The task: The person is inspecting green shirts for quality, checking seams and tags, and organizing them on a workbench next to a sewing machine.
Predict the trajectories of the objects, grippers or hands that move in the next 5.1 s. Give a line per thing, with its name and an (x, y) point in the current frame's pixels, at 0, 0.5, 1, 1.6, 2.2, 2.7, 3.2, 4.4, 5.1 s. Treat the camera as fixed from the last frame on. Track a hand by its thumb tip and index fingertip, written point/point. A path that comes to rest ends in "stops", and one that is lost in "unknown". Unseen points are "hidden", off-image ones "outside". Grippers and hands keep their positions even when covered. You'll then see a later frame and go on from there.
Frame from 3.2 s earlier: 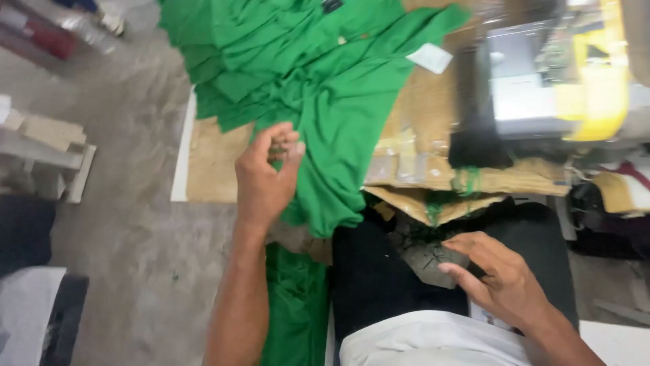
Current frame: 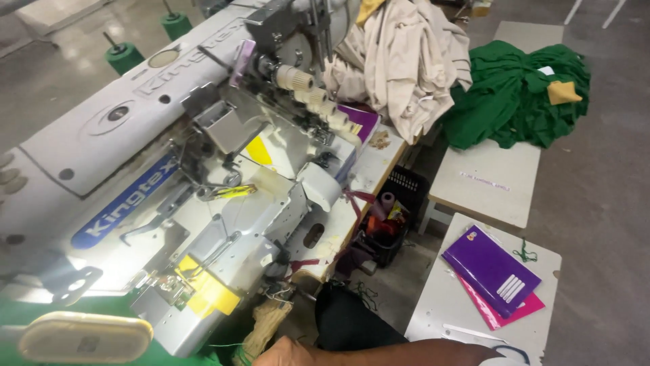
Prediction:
green T-shirt with white care label: hidden (180, 350) outside outside outside (254, 328) outside outside outside

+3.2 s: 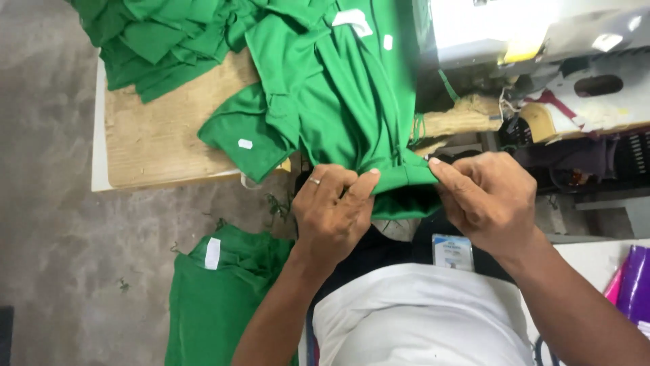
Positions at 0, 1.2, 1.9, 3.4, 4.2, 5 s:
green T-shirt with white care label: (330, 112) (395, 50) (372, 39) (433, 64) outside outside
left hand: (361, 174)/(378, 170) outside (314, 124)/(265, 66) (460, 28)/(431, 3) (425, 47)/(432, 69) (459, 48)/(452, 71)
right hand: (456, 168)/(433, 160) (509, 38)/(502, 72) (511, 49)/(520, 42) (483, 96)/(486, 111) (494, 89)/(485, 99) (491, 88)/(483, 101)

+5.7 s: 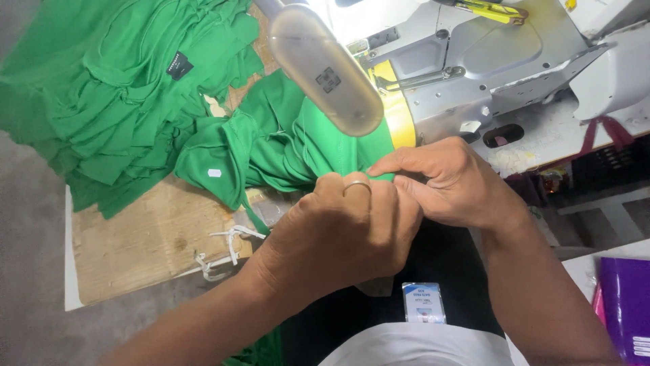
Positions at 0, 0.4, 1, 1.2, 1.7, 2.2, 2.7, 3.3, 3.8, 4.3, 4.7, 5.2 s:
green T-shirt with white care label: (284, 142) (263, 124) (228, 131) (223, 132) (227, 131) (230, 127) (231, 128) (271, 142) (239, 166) (265, 175) (263, 174) (277, 179)
left hand: (377, 184)/(380, 222) (343, 145)/(340, 159) (312, 111)/(329, 120) (308, 105)/(326, 110) (314, 112)/(333, 111) (323, 113)/(336, 120) (326, 117)/(337, 118) (282, 63)/(292, 58) (221, 231)/(232, 214) (322, 277)/(308, 267) (297, 244)/(290, 229) (322, 240)/(301, 218)
right hand: (393, 180)/(372, 181) (392, 158)/(381, 153) (402, 121)/(428, 159) (400, 118)/(427, 151) (401, 117)/(424, 156) (400, 116)/(420, 154) (395, 130)/(402, 149) (390, 239)/(385, 216) (424, 245)/(418, 228) (329, 264)/(329, 219) (332, 268)/(341, 226) (387, 199)/(384, 192)

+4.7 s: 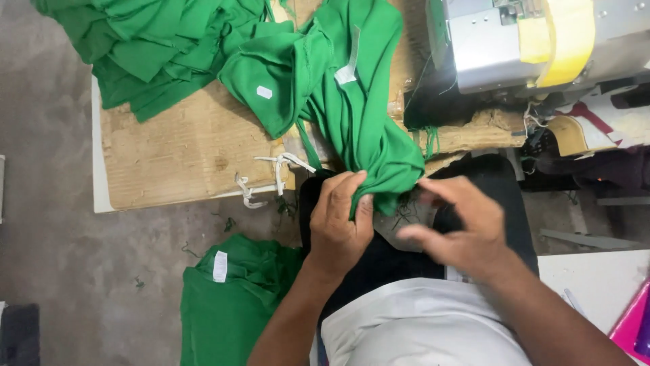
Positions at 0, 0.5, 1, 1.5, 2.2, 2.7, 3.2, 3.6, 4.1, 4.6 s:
green T-shirt with white care label: (340, 102) (364, 109) (372, 107) (371, 106) (349, 117) (344, 110) (278, 202) (376, 212) (316, 63) (326, 95)
left hand: (365, 192)/(362, 173) (409, 192)/(385, 162) (382, 205)/(385, 196) (389, 216)/(379, 216) (339, 150)/(340, 143) (363, 162)/(361, 144) (452, 153)/(451, 114) (568, 17)/outside outside (333, 109)/(317, 77)
right hand: (399, 224)/(420, 180) (497, 156)/(494, 147) (509, 143)/(519, 136) (511, 150)/(524, 139) (466, 152)/(481, 181) (468, 146)/(480, 175) (392, 266)/(388, 203) (386, 255)/(366, 248) (489, 142)/(482, 137) (456, 167)/(458, 158)

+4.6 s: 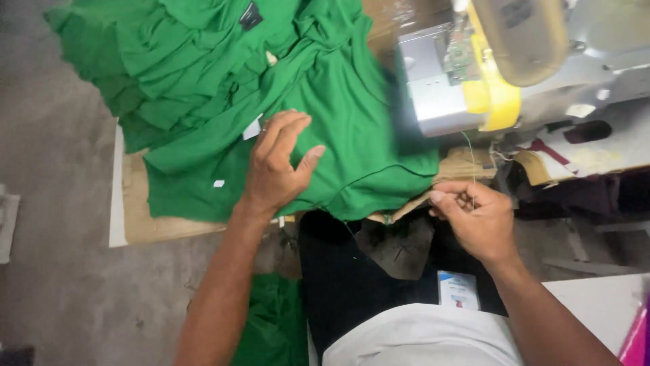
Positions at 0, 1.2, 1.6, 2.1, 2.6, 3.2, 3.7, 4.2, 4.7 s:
green T-shirt with white care label: (315, 137) (341, 139) (345, 168) (378, 316) (310, 181) (319, 168) (298, 164) (299, 164) (289, 168)
left hand: (321, 149)/(307, 123) (243, 161)/(262, 153) (373, 272)/(359, 265) outside/(327, 339) (89, 40)/outside (326, 130)/(319, 110) (413, 251)/(413, 248) (401, 250)/(405, 242) (393, 253)/(393, 222)
right hand: (435, 194)/(436, 187) (361, 208)/(344, 203) (380, 204)/(376, 194) unknown

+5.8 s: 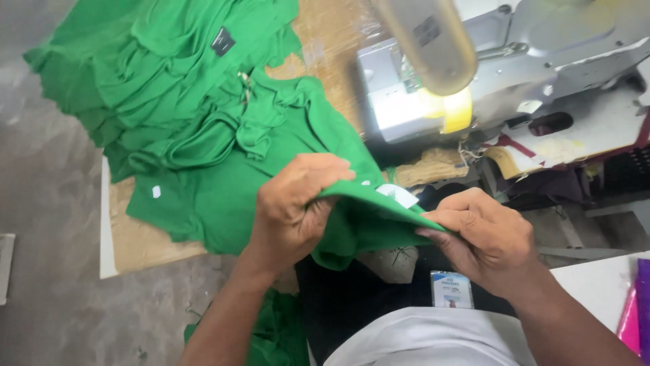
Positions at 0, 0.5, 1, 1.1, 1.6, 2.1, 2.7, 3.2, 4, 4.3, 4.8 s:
green T-shirt with white care label: (269, 168) (336, 160) (342, 158) (343, 162) (341, 162) (335, 168) (328, 165) (334, 180) (333, 176) (333, 173) (333, 162)
left hand: (339, 187)/(352, 178) (371, 47)/(368, 60) (393, 37)/(386, 37) (395, 31)/(386, 31) (386, 29)/(379, 28) (339, 97)/(317, 80) (375, 224)/(347, 233) (291, 261)/(303, 234) (396, 287)/(398, 269) (410, 294)/(411, 277) (369, 232)/(370, 227)
right hand: (429, 227)/(421, 219) (434, 154)/(430, 157) (461, 152)/(441, 150) (452, 154)/(433, 169) (430, 172)/(423, 161) (411, 180)/(410, 159) (420, 220)/(418, 210) (458, 245)/(447, 242) (430, 182)/(432, 175) (425, 177)/(429, 167) (426, 169)/(431, 156)

